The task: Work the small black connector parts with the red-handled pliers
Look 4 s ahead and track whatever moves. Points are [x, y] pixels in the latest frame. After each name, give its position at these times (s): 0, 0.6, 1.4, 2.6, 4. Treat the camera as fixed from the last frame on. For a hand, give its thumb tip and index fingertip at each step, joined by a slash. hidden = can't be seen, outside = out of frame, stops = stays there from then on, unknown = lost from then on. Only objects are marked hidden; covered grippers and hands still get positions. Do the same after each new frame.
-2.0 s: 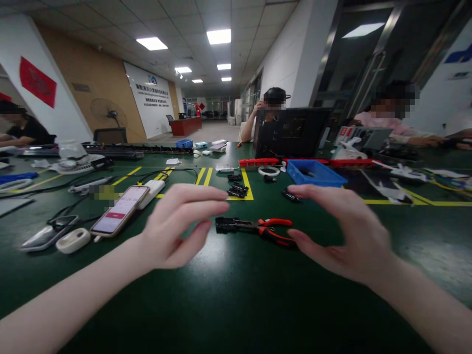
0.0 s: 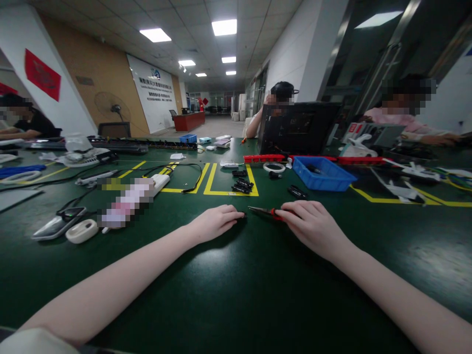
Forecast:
red-handled needle-nose pliers: [277, 214] [278, 228] [296, 262] hidden [302, 245]
small black connector part: [236, 218] [233, 223] [233, 252] [234, 256] [242, 247]
left hand: [236, 222]/[246, 216] [235, 223]/[241, 205] [235, 218]/[240, 211] [234, 219]/[242, 211] [236, 225]/[249, 217]
right hand: [289, 220]/[274, 214] [278, 236]/[275, 209] [287, 243]/[283, 214] unknown

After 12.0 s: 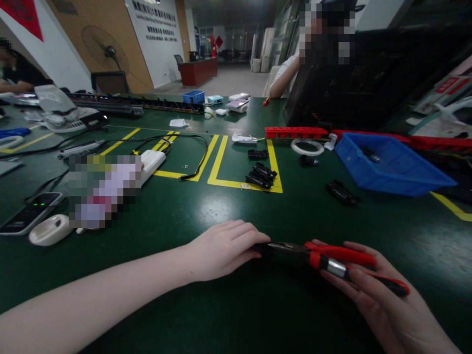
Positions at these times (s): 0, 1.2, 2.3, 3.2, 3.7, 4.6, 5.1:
red-handled needle-nose pliers: [329, 261] [329, 263] [333, 268] [330, 273] [329, 277] [331, 272] [324, 265]
left hand: [257, 251]/[269, 241] [252, 243]/[269, 237] [256, 251]/[268, 239] [258, 257]/[267, 238] [259, 259]/[267, 237] [259, 256]/[277, 238] [258, 261]/[271, 244]
right hand: [344, 257]/[341, 243] [350, 275]/[329, 240] [352, 284]/[331, 244] [350, 288]/[331, 247] [352, 301]/[337, 251] [348, 298]/[354, 252] [341, 281]/[342, 240]

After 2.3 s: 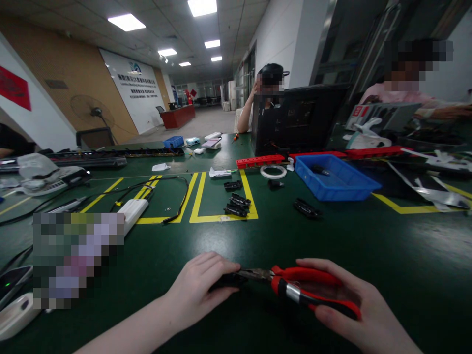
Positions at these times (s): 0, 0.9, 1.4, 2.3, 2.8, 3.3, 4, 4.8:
red-handled needle-nose pliers: [294, 285] [293, 290] [293, 295] [294, 289] [290, 284] [290, 286] [289, 284] [285, 282]
small black connector part: [229, 280] [224, 285] [223, 286] [227, 282] [227, 285] [229, 285] [231, 281] [237, 287]
left hand: [233, 284]/[241, 269] [236, 290]/[241, 268] [236, 293]/[241, 267] [234, 289]/[247, 266] [235, 295]/[245, 274] [235, 291]/[245, 275] [233, 289]/[244, 268] [238, 295]/[247, 277]
right hand: [305, 296]/[293, 261] [305, 301]/[293, 264] [308, 314]/[298, 267] [307, 311]/[309, 265] [300, 296]/[301, 255] [301, 303]/[295, 257] [306, 307]/[294, 253] [294, 303]/[279, 254]

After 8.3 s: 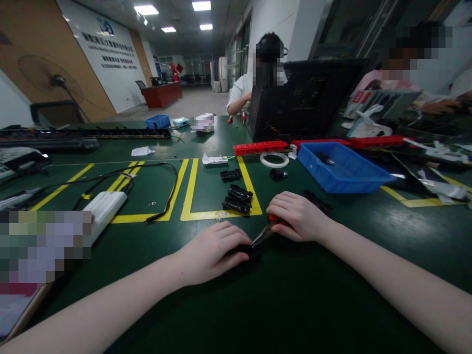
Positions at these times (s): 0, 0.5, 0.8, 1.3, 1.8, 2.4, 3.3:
left hand: [247, 256]/[254, 248] [248, 258]/[253, 252] [248, 257]/[250, 252] [247, 254]/[250, 252] [247, 253]/[246, 254] stops

